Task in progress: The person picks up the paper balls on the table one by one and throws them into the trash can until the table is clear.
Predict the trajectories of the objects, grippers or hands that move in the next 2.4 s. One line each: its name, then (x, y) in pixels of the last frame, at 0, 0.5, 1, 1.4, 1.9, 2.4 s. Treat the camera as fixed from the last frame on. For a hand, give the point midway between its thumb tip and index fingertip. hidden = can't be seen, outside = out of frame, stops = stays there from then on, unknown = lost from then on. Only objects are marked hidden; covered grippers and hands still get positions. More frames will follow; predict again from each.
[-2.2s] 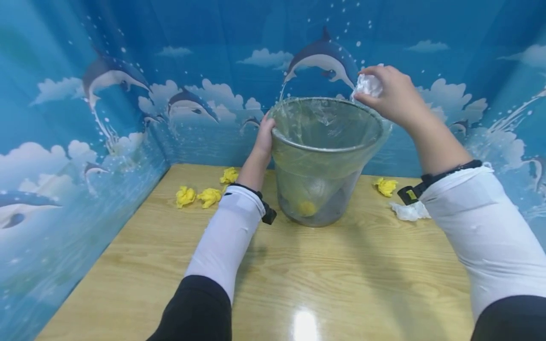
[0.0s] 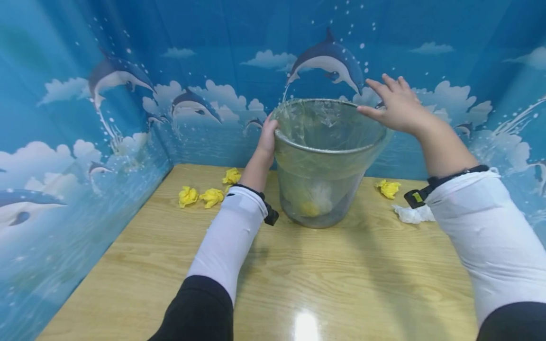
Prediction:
right hand: (364, 92) (395, 97) (423, 111) (436, 125) (440, 146) (438, 171)

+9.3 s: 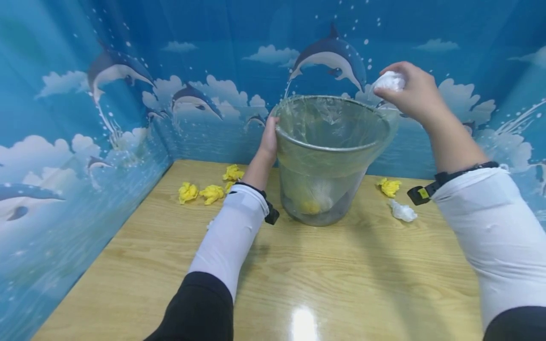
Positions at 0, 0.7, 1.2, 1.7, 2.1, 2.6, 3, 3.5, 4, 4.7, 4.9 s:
white paper ball: (389, 82) (368, 83) hidden hidden hidden hidden hidden hidden hidden hidden hidden
right hand: (382, 79) (359, 77) (347, 86) unknown

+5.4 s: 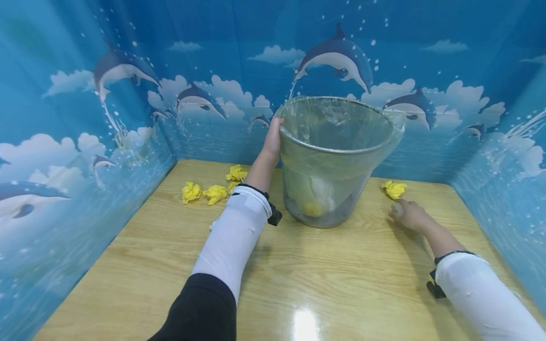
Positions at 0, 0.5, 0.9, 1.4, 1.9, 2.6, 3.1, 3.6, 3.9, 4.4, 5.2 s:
white paper ball: (398, 211) (399, 213) (400, 214) (401, 215) (403, 215) (405, 208) (410, 194) (419, 172) (425, 157) (432, 128) (409, 96)
right hand: (393, 205) (394, 212) (397, 213) (398, 215) (397, 217) (402, 209) (406, 194) (411, 172) (416, 156) (423, 126) (399, 96)

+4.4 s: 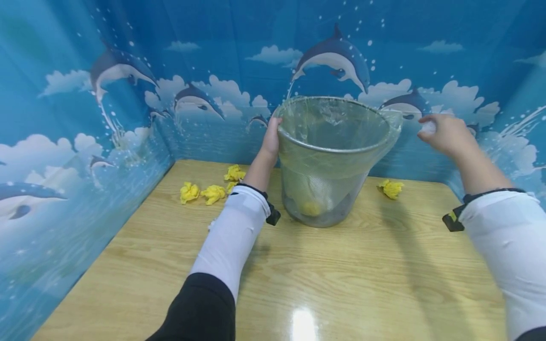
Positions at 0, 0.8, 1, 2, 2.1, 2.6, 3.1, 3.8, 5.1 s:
white paper ball: (427, 128) (405, 96) (394, 95) (356, 105) (355, 105) hidden hidden hidden hidden
right hand: (419, 126) (396, 96) (383, 94) (342, 104) (341, 104) (342, 101) (364, 94) (414, 90) (392, 154)

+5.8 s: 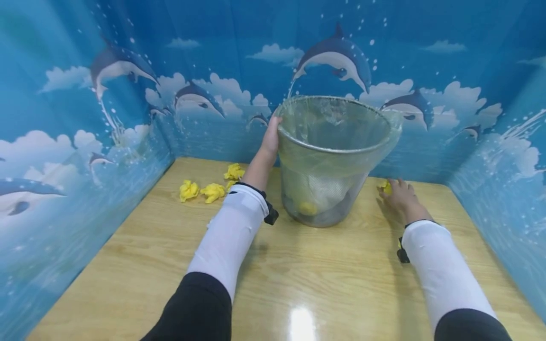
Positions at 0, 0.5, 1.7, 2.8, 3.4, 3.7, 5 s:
yellow paper ball: (386, 189) (382, 191) (382, 197) (398, 167) (424, 127) (431, 108) (371, 97)
right hand: (382, 184) (382, 190) (379, 199) (393, 167) (414, 125) (419, 104) (356, 91)

